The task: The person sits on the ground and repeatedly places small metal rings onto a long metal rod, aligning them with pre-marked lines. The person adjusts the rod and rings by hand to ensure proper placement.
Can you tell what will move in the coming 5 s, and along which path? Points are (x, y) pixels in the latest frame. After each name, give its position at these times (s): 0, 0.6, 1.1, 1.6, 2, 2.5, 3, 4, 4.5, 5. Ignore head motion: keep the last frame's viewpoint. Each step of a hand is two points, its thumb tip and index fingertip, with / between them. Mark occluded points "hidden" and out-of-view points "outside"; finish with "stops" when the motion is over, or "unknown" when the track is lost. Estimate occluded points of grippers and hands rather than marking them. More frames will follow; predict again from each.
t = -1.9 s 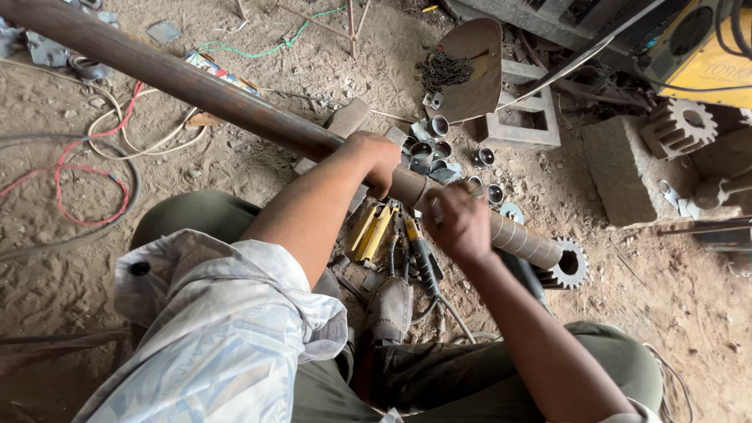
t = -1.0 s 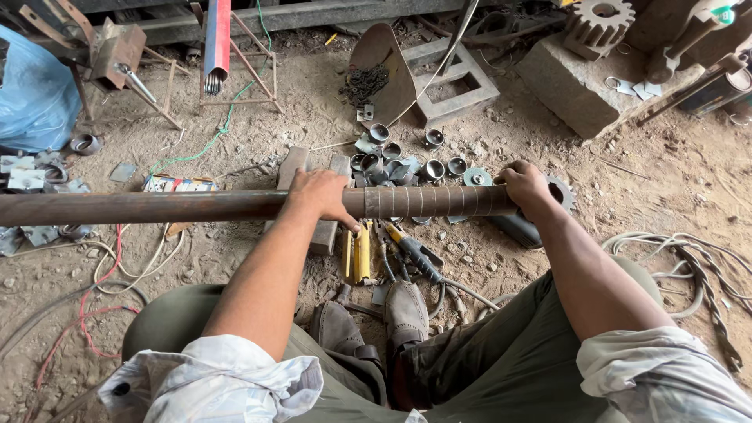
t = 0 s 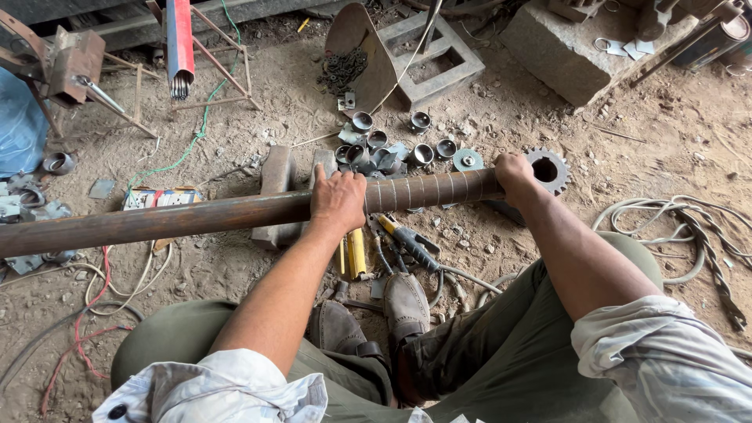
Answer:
long rusty metal pipe with chalk marks: (270, 209) (269, 210) (267, 210) (264, 210) (259, 211) (252, 211) stops
rusty metal ring sleeve: (372, 196) (373, 196) (373, 197) (372, 198) (359, 200) stops
left hand: (350, 208)/(353, 186) (352, 208)/(353, 195) (353, 215)/(350, 201) (348, 225)/(340, 204) (347, 232)/(340, 188) (336, 221)/(333, 197) (347, 234)/(345, 181) (348, 226)/(345, 187) (349, 223)/(346, 189) (352, 218)/(347, 184)

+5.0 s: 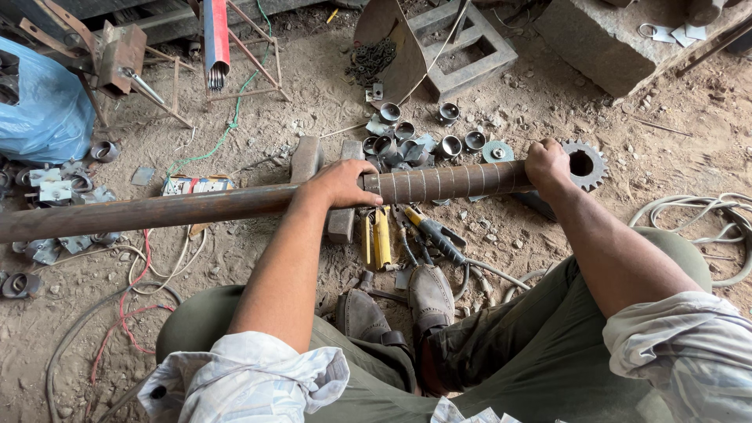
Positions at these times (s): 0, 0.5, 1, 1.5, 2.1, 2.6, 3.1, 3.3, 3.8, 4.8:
left hand: (379, 208)/(375, 174) (374, 216)/(366, 180) (369, 215)/(365, 189) (368, 217)/(365, 191) (368, 219)/(364, 195) (368, 217)/(365, 194) (367, 217)/(366, 197) (368, 216)/(366, 195) (374, 221)/(373, 182) (379, 218)/(375, 180)

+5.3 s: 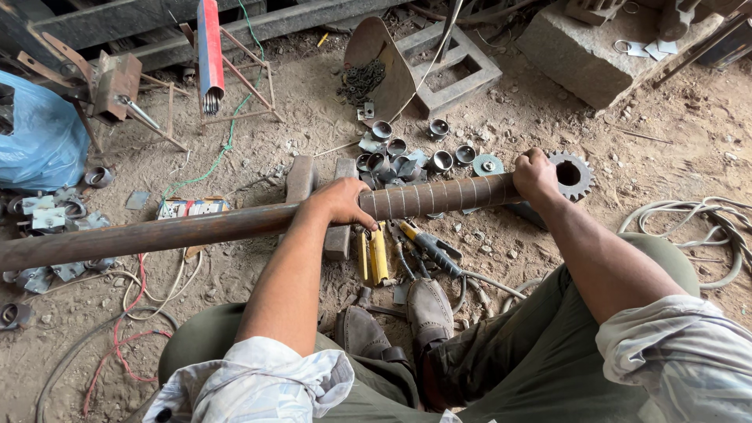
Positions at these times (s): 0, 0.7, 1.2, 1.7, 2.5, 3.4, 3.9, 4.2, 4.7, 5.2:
long rusty metal pipe with chalk marks: (273, 219) (275, 220) (275, 220) (274, 222) (276, 225) (263, 215) (263, 215) (263, 215) (257, 216) (257, 220)
rusty metal ring sleeve: (382, 204) (381, 206) (382, 206) (382, 206) (384, 209) (350, 191) (350, 191) (350, 191) (350, 191) (359, 204)
left hand: (372, 232)/(369, 200) (372, 233)/(369, 203) (373, 234)/(368, 203) (371, 234)/(369, 204) (372, 234)/(369, 196) (350, 172)/(342, 164) (339, 168)/(334, 163) (340, 169)/(334, 164) (343, 215)/(330, 176) (335, 236)/(328, 194)
right hand: (525, 162)/(525, 163) (525, 162)/(528, 161) (525, 163)/(527, 163) (525, 163)/(526, 163) (527, 159)/(527, 160) (347, 166)/(349, 161) (343, 161)/(342, 160) (349, 163)/(347, 162) (353, 156)/(355, 166) (355, 188)/(359, 185)

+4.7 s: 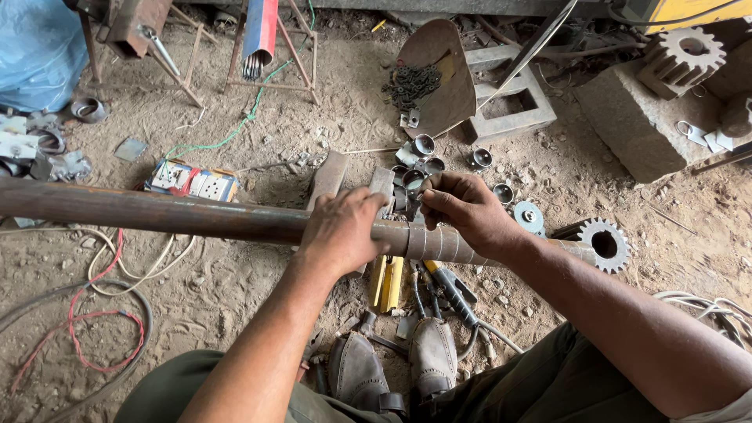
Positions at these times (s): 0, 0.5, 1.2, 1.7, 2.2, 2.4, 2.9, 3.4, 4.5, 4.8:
long rusty metal pipe with chalk marks: (291, 227) (286, 227) (280, 228) (280, 229) (277, 229) (277, 229) (280, 230) (276, 229) (274, 241) (276, 240)
rusty metal ring sleeve: (417, 241) (411, 246) (408, 251) (408, 251) (407, 248) (405, 249) (407, 251) (403, 250) (402, 264) (403, 262)
left hand: (386, 250)/(383, 201) (364, 263)/(367, 213) (355, 256)/(367, 215) (355, 257)/(367, 217) (357, 260)/(367, 218) (359, 260)/(367, 217) (358, 260)/(368, 217) (352, 233)/(367, 219) (353, 272)/(355, 248) (351, 262)/(360, 237)
right hand: (426, 195)/(423, 205) (406, 223)/(410, 220) (404, 226)/(410, 221) (405, 231)/(407, 224) (404, 232)/(410, 227) (404, 236)/(410, 231) (406, 228)/(413, 225) (401, 235)/(407, 229) (401, 243)/(403, 235) (401, 235)/(404, 231)

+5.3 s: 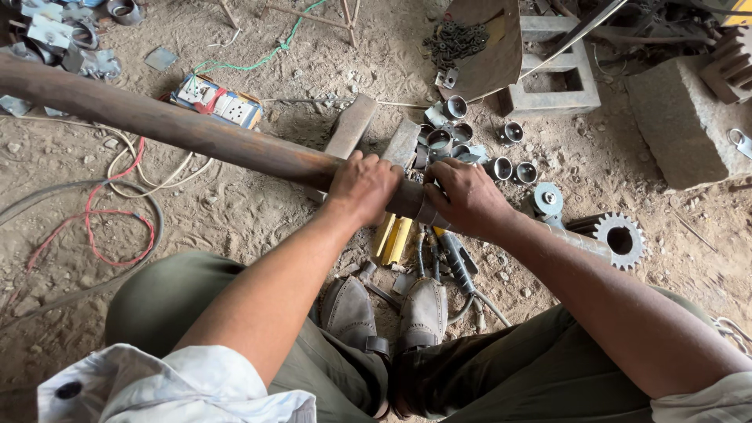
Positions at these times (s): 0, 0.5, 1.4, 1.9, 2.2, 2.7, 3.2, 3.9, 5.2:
left hand: (365, 186)/(378, 183) (371, 208)/(376, 192) (369, 196)/(383, 185) (375, 204)/(379, 188) (373, 222)/(381, 199) (377, 197)/(387, 187) (375, 212)/(381, 191) (373, 206)/(380, 188) (372, 200)/(380, 184)

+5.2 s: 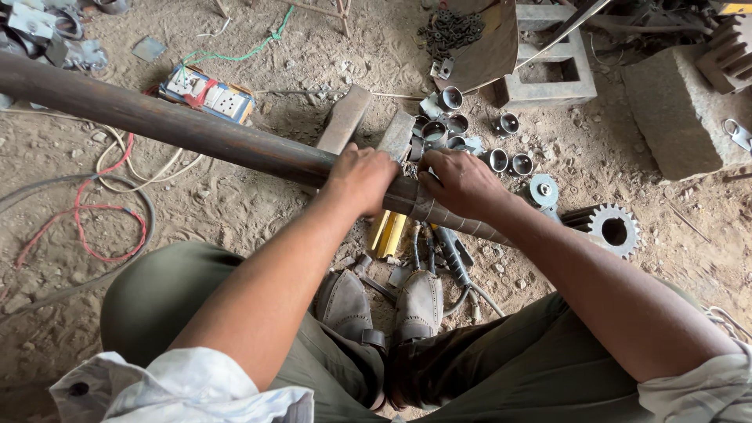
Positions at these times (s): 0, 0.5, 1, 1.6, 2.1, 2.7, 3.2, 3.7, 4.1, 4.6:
long rusty metal pipe with chalk marks: (300, 162) (295, 160) (291, 160) (292, 158) (287, 160) (286, 159) (282, 156) (281, 155) (284, 156) (287, 157)
left hand: (369, 195)/(377, 178) (368, 183)/(377, 178) (368, 213)/(374, 191) (367, 183)/(373, 185) (367, 205)/(373, 188) (370, 216)/(373, 191) (374, 217)/(371, 192) stops
right hand: (421, 174)/(431, 173) (418, 175)/(429, 178) (409, 186)/(420, 188) (420, 174)/(430, 176) (414, 186)/(421, 183) (419, 177)/(423, 174) (417, 190)/(422, 184) (408, 207)/(417, 207) (438, 170)/(441, 171) (420, 194)/(425, 192)

